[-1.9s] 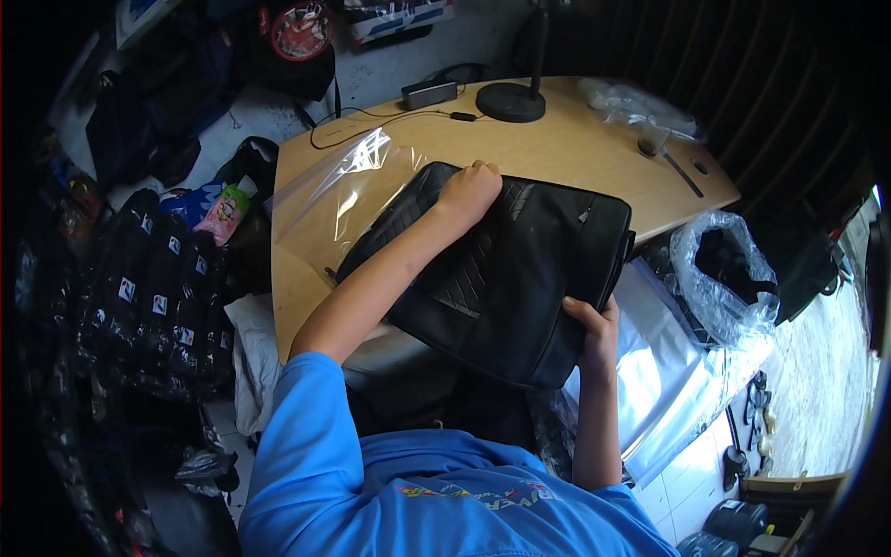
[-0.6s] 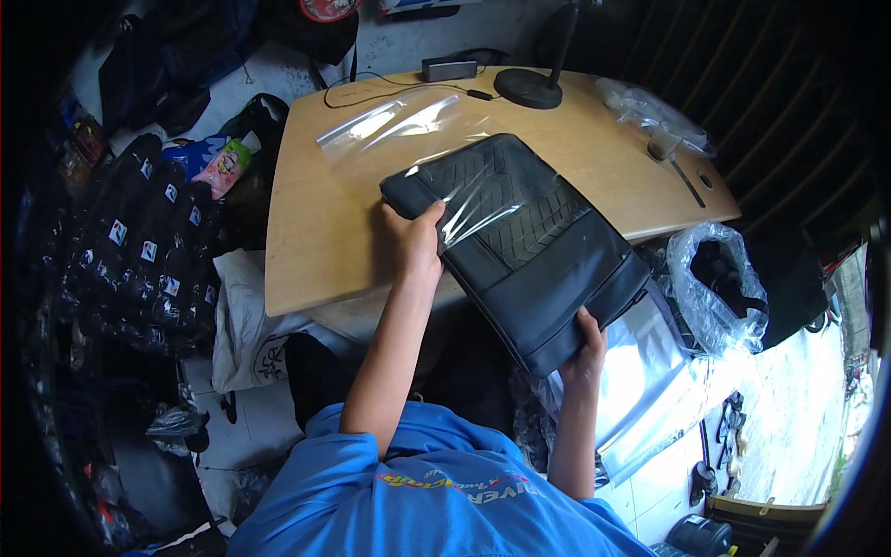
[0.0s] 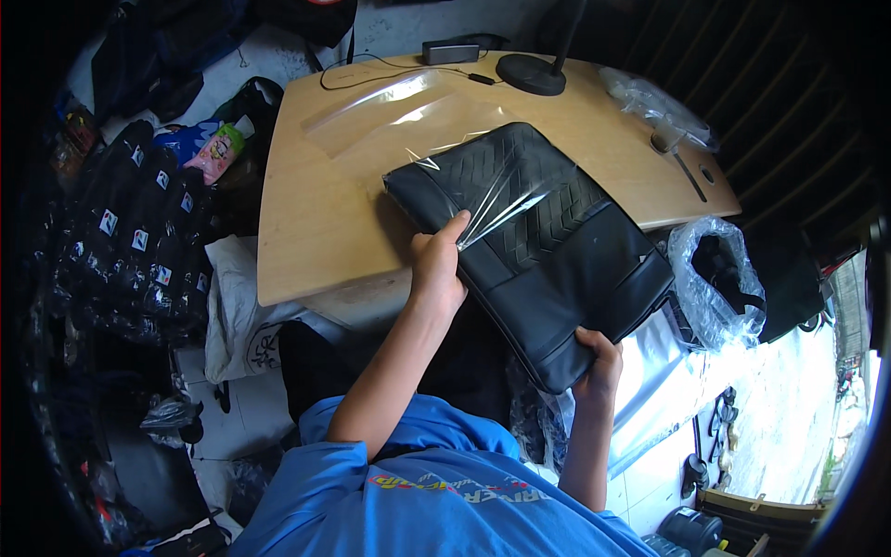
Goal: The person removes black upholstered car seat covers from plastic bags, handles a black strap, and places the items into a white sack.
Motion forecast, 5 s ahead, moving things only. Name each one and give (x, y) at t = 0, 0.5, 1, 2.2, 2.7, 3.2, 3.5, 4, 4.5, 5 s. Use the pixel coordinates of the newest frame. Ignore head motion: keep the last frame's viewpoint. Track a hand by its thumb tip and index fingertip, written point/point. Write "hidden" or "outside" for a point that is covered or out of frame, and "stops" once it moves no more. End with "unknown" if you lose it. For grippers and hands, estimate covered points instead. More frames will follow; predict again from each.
black padded case with chevron panel: (532, 251) (514, 237) (516, 231) (491, 192) (443, 164) (420, 173) (408, 169) (427, 154) (444, 141) (442, 145)
clear plastic sleeve: (434, 153) (414, 159) (434, 157) (450, 180) (434, 172) (424, 180) (422, 181) (429, 180) (414, 178) (400, 204)
left hand: (462, 207)/(466, 209) (448, 204)/(459, 212) (394, 226)/(390, 245) (574, 115)/(560, 133) (622, 129)/(603, 141) (533, 189)/(538, 157) (553, 173)/(553, 166) (583, 233)/(582, 227) (427, 260)/(438, 220) (418, 275)/(407, 239)
right hand: (582, 328)/(581, 307) (561, 305)/(565, 289) (566, 312)/(566, 292) (521, 252)/(514, 231) (501, 226)/(493, 211) (507, 208)/(491, 192) (495, 198)/(486, 190) (460, 193)/(469, 203) (482, 176)/(457, 171) (482, 178)/(474, 179)

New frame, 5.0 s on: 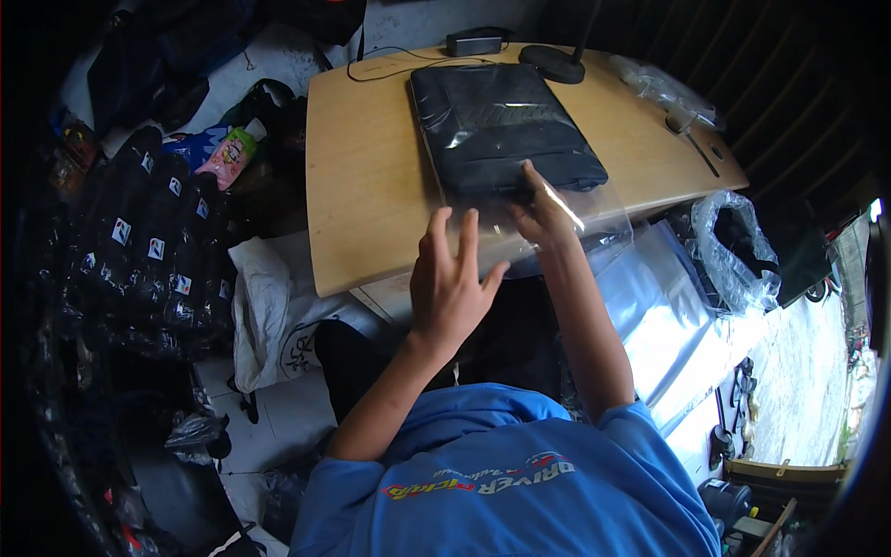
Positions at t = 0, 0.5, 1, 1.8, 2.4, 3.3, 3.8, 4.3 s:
black padded case with chevron panel: (501, 128) (504, 151) (503, 157) (192, 421) (226, 500) (288, 507) hidden hidden
clear plastic sleeve: (512, 164) (512, 164) (510, 196) (218, 451) (240, 503) (298, 502) hidden hidden
left hand: (486, 253)/(475, 218) (475, 292)/(456, 274) (469, 189)/(464, 210) (181, 447)/(156, 424) (217, 534)/(211, 528) (322, 436)/(323, 435) (332, 317)/(338, 316) (509, 270)/(523, 275)
right hand: (527, 161)/(518, 162) (586, 269)/(569, 253) (609, 185)/(612, 199) (486, 154)/(472, 143) (381, 189)/(376, 187) (447, 194)/(436, 188) (672, 216)/(665, 209) (722, 241)/(742, 229)

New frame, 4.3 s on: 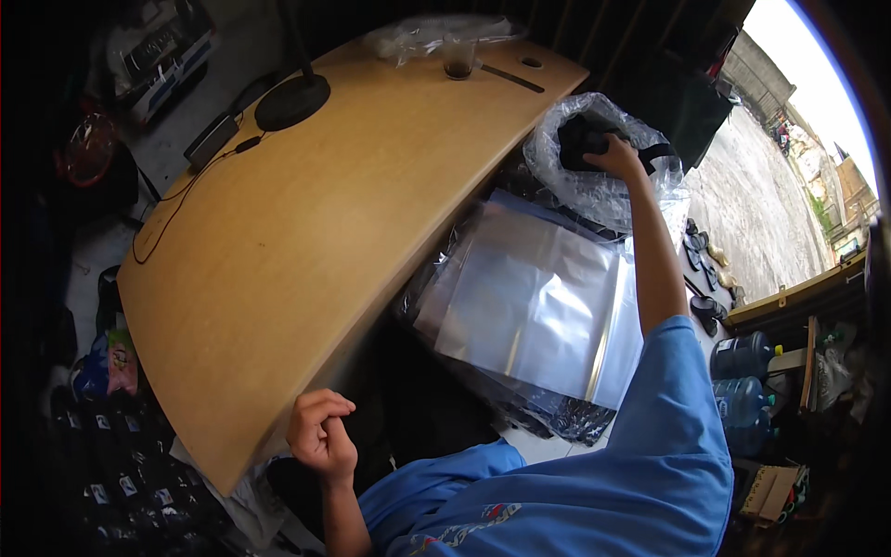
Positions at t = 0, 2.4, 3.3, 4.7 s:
bunch of black straps: (588, 143) (377, 46) (366, 110) (285, 187)
white woven sack: (248, 501) (248, 501) (248, 501) (248, 462)
left hand: (329, 401)/(338, 406) (297, 60)/(310, 68) (329, 147)/(301, 124) (249, 474)/(241, 486)

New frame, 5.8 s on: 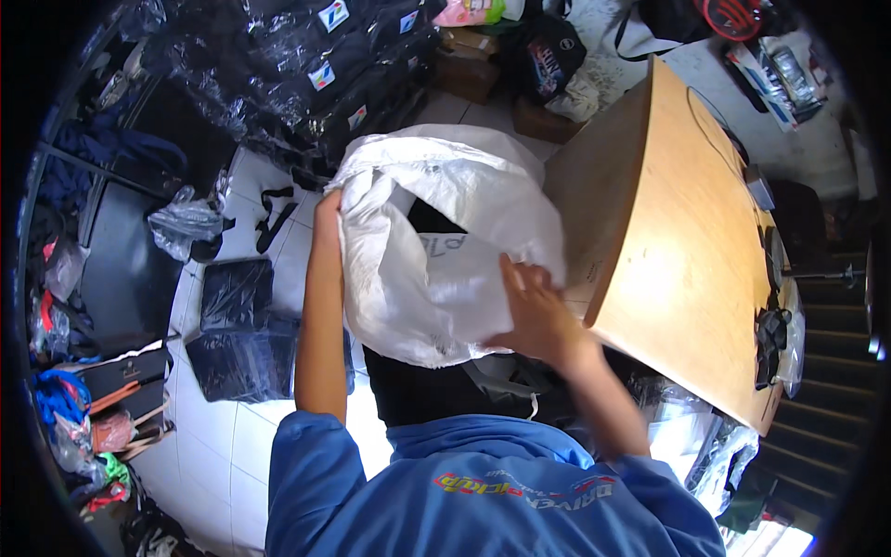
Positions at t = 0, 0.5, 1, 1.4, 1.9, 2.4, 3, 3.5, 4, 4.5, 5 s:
white woven sack: (445, 248) (410, 242) (427, 241) (448, 232) (428, 209) (464, 215) (462, 222) (478, 197) (442, 220) (463, 213) (450, 206)
left hand: (351, 185)/(370, 175) (337, 253)/(326, 205) (317, 193)/(328, 167) (390, 168)/(397, 158) (359, 114)/(380, 110) (396, 197)/(365, 152) (383, 185)/(377, 185) (397, 149)/(392, 166) (374, 204)/(358, 170) (393, 145)/(401, 150) (451, 238)/(452, 223)
right hand: (501, 317)/(522, 246) (509, 204)/(521, 180) (555, 201)/(537, 189) (532, 181)/(514, 181) (494, 206)/(538, 182) (528, 225)/(510, 210) (542, 233)/(524, 212) (463, 210)/(515, 159) (481, 146)/(491, 144) (512, 234)/(532, 191) (505, 251)/(510, 213)

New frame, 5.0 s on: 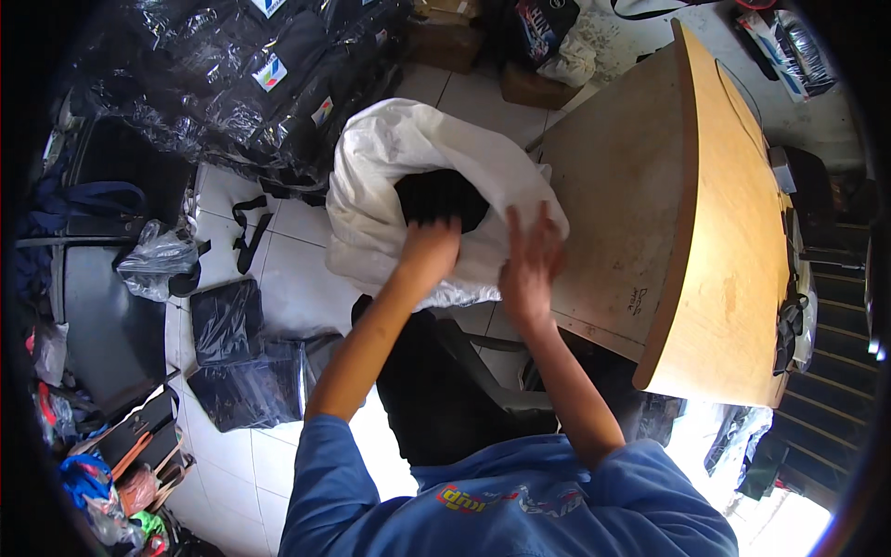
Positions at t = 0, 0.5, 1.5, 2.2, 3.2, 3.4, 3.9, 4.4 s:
white woven sack: (443, 205) (437, 223) (448, 230) (443, 215) (441, 219) (439, 218) (443, 220) (452, 216)
black padded case with chevron panel: hidden hidden (456, 245) (456, 245) (452, 230) (449, 227) (452, 229) (441, 227)
left hand: (449, 243)/(448, 224) (396, 236)/(386, 236) (454, 309)/(453, 298) (392, 220)/(385, 206) (398, 208)/(384, 206) (392, 200)/(378, 198) (401, 207)/(385, 198) (393, 209)/(383, 201)
right hand: (515, 255)/(517, 213) (514, 232)/(538, 202) (528, 217)/(529, 202) (480, 253)/(489, 215) (420, 261)/(416, 244) (422, 258)/(419, 245) (424, 263)/(421, 252) (429, 165)/(421, 140)

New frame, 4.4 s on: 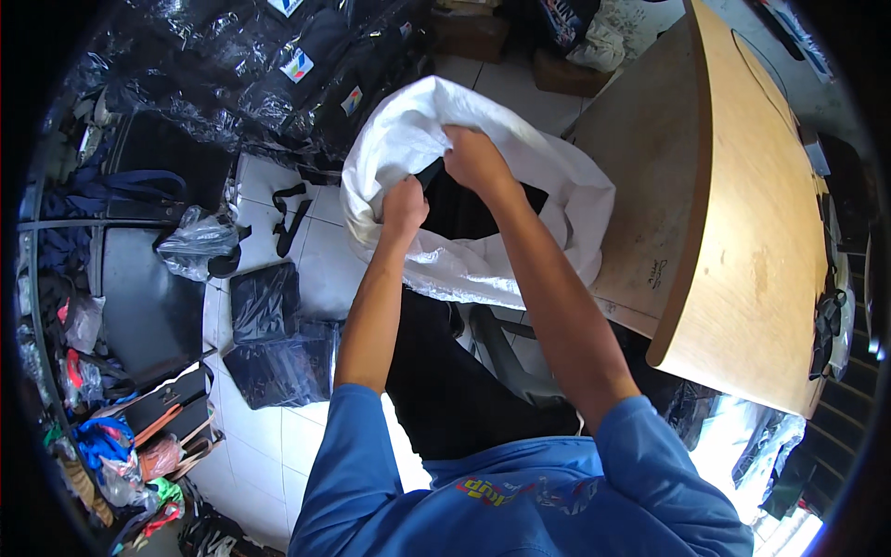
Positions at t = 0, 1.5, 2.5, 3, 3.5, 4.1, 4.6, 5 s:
black padded case with chevron panel: (466, 209) hidden (745, 213) (736, 228) stops

